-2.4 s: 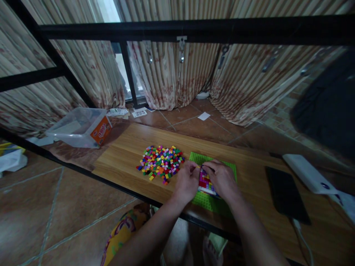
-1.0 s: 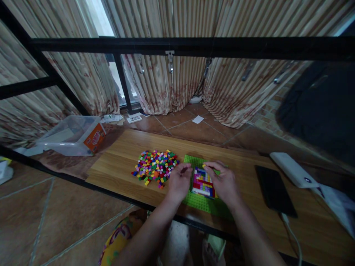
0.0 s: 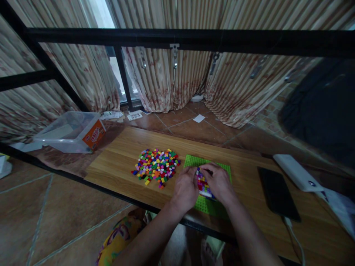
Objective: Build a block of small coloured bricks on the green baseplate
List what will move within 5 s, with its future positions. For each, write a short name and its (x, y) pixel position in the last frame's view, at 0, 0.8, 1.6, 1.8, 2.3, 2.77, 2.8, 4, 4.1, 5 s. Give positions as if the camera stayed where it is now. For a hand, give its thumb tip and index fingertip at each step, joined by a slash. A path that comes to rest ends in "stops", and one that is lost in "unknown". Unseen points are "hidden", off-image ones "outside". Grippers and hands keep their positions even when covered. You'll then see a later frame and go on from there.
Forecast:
small orange brick: hidden hidden hidden (164, 167) (189, 170) (191, 171) (190, 171) (191, 174) (191, 174) hidden
left hand: (195, 175)/(202, 171) (193, 181)/(198, 172) (154, 174)/(159, 174) (165, 170)/(169, 170) (190, 173)/(191, 171) (192, 173)/(194, 172) (192, 173)/(193, 172) (190, 177)/(193, 170) (191, 177)/(194, 170) (197, 172)/(196, 166)
right hand: (202, 168)/(197, 171) (201, 171)/(199, 170) (207, 167)/(207, 165) (206, 166)/(203, 165) (193, 171)/(189, 171) (202, 168)/(197, 168) (204, 167)/(200, 167) (203, 169)/(200, 172) (203, 169)/(200, 172) (200, 171)/(196, 171)

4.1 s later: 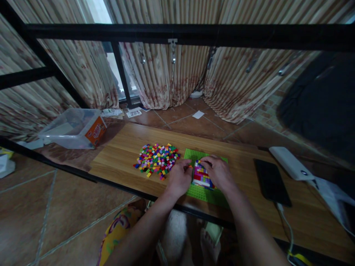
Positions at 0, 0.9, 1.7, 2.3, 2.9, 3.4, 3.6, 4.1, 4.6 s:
left hand: (190, 169)/(194, 162) (196, 164)/(195, 158) (198, 168)/(199, 160) (197, 169)/(198, 161) (197, 169)/(195, 159) (198, 170)/(199, 161) (198, 171)/(199, 162) stops
right hand: (202, 162)/(199, 164) (198, 163)/(195, 163) (205, 161)/(202, 163) (205, 162)/(201, 164) (212, 156)/(206, 157) (199, 159)/(197, 162) (199, 160)/(198, 162) (197, 162)/(198, 163) (197, 161)/(198, 166)

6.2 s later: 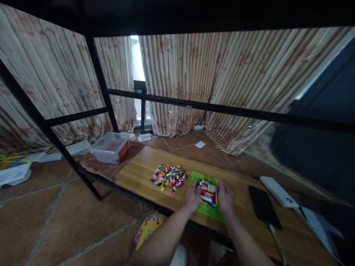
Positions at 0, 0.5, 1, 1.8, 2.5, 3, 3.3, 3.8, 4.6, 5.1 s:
left hand: (199, 186)/(198, 180) (201, 188)/(200, 182) (200, 188)/(204, 187) (169, 176)/(172, 175) (165, 196)/(164, 189) (170, 191)/(165, 185) (167, 188)/(167, 184) (178, 183)/(180, 183) (198, 183)/(197, 188) (202, 185)/(200, 187)
right hand: (220, 179)/(214, 182) (211, 190)/(211, 187) (212, 191)/(210, 187) (207, 193)/(205, 189) (178, 190)/(171, 186) (177, 190)/(174, 185) (177, 190)/(175, 185) (180, 186)/(178, 185) (199, 185)/(197, 190) (213, 184)/(210, 186)

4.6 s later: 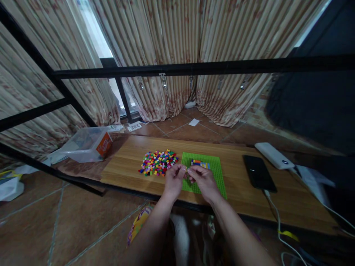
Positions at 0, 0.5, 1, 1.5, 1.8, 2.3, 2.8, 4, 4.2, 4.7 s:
left hand: (186, 167)/(186, 172) (191, 167)/(190, 170) (195, 168)/(193, 174) (191, 168)/(190, 169) (191, 168)/(190, 169) (192, 168)/(191, 170) (192, 166)/(191, 169) (188, 166)/(187, 169) stops
right hand: (187, 169)/(187, 174) (204, 164)/(201, 167) (194, 173)/(190, 174) (206, 162)/(201, 160) (203, 162)/(199, 161) (202, 163)/(200, 154) (201, 165)/(197, 162) (204, 163)/(203, 161) stops

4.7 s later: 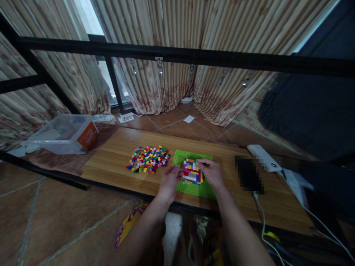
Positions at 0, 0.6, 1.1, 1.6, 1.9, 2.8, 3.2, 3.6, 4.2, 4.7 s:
left hand: (182, 166)/(180, 168) (172, 159)/(180, 164) (175, 159)/(181, 162) (179, 161)/(181, 165) (178, 161)/(181, 166) (180, 164)/(182, 167) (188, 168)/(190, 167) (186, 168)/(188, 169) (146, 177)/(150, 173) (151, 177)/(155, 174)
right hand: (195, 162)/(195, 162) (186, 169)/(183, 167) (196, 164)/(193, 164) (202, 164)/(198, 165) (202, 163)/(197, 163) (200, 161)/(197, 163) (200, 162)/(197, 163) (201, 161)/(198, 162) (208, 155)/(204, 157) (202, 157)/(198, 159)

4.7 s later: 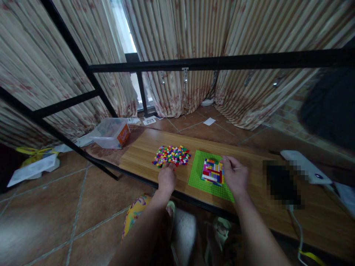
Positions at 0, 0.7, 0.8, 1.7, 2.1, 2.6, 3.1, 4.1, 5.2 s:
left hand: (173, 171)/(176, 170) (194, 165)/(193, 165) (198, 165)/(196, 167) (202, 168)/(202, 169) (204, 171)/(204, 171) (205, 175)/(207, 172) (203, 176)/(204, 170) (179, 147)/(181, 149) (212, 162)/(217, 165)
right hand: (224, 157)/(220, 159) (200, 170)/(197, 169) (199, 171)/(196, 168) (226, 164)/(226, 164) (224, 165)/(223, 164) (223, 165)/(222, 164) (223, 166)/(223, 166) (224, 159)/(223, 159) (217, 160)/(212, 159)

